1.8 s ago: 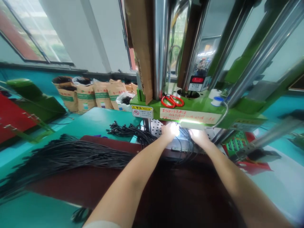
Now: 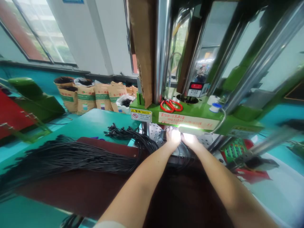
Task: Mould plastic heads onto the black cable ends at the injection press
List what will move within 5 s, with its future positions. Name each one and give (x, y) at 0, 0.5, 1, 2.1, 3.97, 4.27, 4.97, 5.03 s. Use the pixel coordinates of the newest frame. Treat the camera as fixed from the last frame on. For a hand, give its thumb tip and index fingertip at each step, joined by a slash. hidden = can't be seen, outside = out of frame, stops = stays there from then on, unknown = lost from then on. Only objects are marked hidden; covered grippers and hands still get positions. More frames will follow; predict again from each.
small bunch of black cables: (183, 154) (183, 154) (183, 153) (177, 140) (184, 160) stops
left hand: (179, 133)/(179, 131) (180, 139)/(179, 130) (179, 135)/(177, 129) (189, 159)/(187, 148) (119, 213)/(115, 203) stops

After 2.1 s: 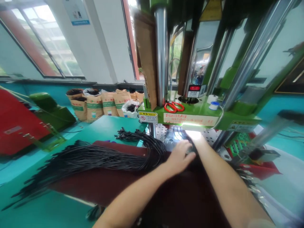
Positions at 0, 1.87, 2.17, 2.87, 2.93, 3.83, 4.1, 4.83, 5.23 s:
small bunch of black cables: (181, 139) (190, 158) stops
left hand: (193, 153)/(191, 145) (134, 206)/(129, 199) (135, 206)/(130, 200) (133, 208)/(128, 202) (133, 208)/(128, 201) (206, 187)/(208, 169) (203, 170)/(204, 169) (207, 184)/(202, 181) (205, 174)/(201, 172)

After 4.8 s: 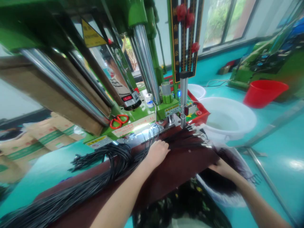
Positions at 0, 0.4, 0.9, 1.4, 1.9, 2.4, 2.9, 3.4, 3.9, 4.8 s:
slotted metal jig bar: hidden hidden hidden hidden hidden hidden (165, 129) (166, 139) (181, 141) (179, 139)
small bunch of black cables: (176, 140) (173, 137) (176, 170) (169, 181) (176, 179) (177, 183) (167, 172) (170, 176) (174, 179) (173, 179)
left hand: (169, 150)/(166, 150) (163, 145)/(163, 145) (163, 176)/(164, 178) (172, 181)/(175, 185) (183, 168)/(185, 176) (187, 156)/(191, 162) (169, 144)/(172, 148) (170, 145)/(173, 148) (185, 153)/(181, 157) (178, 150)/(177, 153)
right hand: (205, 161)/(204, 155) (205, 166)/(198, 162) (182, 144)/(175, 146) (160, 173)/(151, 163) (177, 147)/(166, 149) (168, 153)/(162, 150) (170, 128)/(166, 127) (179, 143)/(177, 144) (187, 147)/(182, 145) (187, 148)/(185, 143)

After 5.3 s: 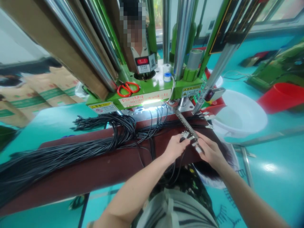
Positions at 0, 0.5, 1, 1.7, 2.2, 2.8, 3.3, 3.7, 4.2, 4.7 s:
slotted metal jig bar: (188, 127) (189, 128) (184, 130) (184, 130) (182, 133) stops
left hand: (191, 139)/(187, 142) (181, 132)/(178, 136) (187, 138)/(181, 142) (181, 132)/(180, 138) (181, 132)/(179, 139) (178, 131)/(173, 144) (176, 131)/(169, 143) stops
right hand: (197, 139)/(192, 132) (197, 141)/(193, 132) (195, 142)/(190, 134) (196, 141)/(191, 135) (195, 144)/(189, 136) (198, 144)/(191, 137) stops

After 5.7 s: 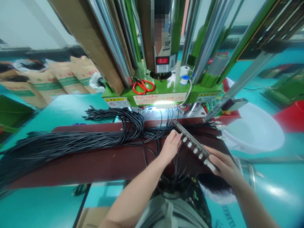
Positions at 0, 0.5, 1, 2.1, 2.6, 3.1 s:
slotted metal jig bar: (194, 142) (193, 142) hidden (183, 141) stops
small bunch of black cables: (165, 123) (165, 123) (165, 123) (165, 123) (163, 110) (163, 112)
small bunch of black cables: (179, 168) (179, 168) (178, 169) (174, 167) (175, 155) (175, 155)
left hand: (182, 133)/(177, 140) (181, 133)/(176, 140) (180, 133)/(177, 139) (162, 127)/(162, 129) (165, 132)/(164, 121) (165, 132)/(165, 122)

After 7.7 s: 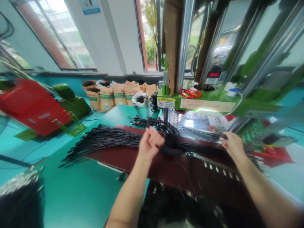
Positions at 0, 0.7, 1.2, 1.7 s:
slotted metal jig bar: (203, 132) (203, 138) (200, 139) (200, 139)
slotted metal jig bar: (216, 163) (216, 163) (213, 165) (205, 129)
small bunch of black cables: (172, 148) (167, 136) hidden hidden
small bunch of black cables: (209, 186) (209, 186) (204, 194) (214, 157)
left hand: (154, 130)/(156, 141) (160, 124)/(155, 131) (188, 199)/(184, 199) (224, 173)/(215, 161)
right hand: (223, 132)/(225, 134) (223, 146)/(220, 143) (248, 180)/(234, 173) (232, 138)/(223, 135)

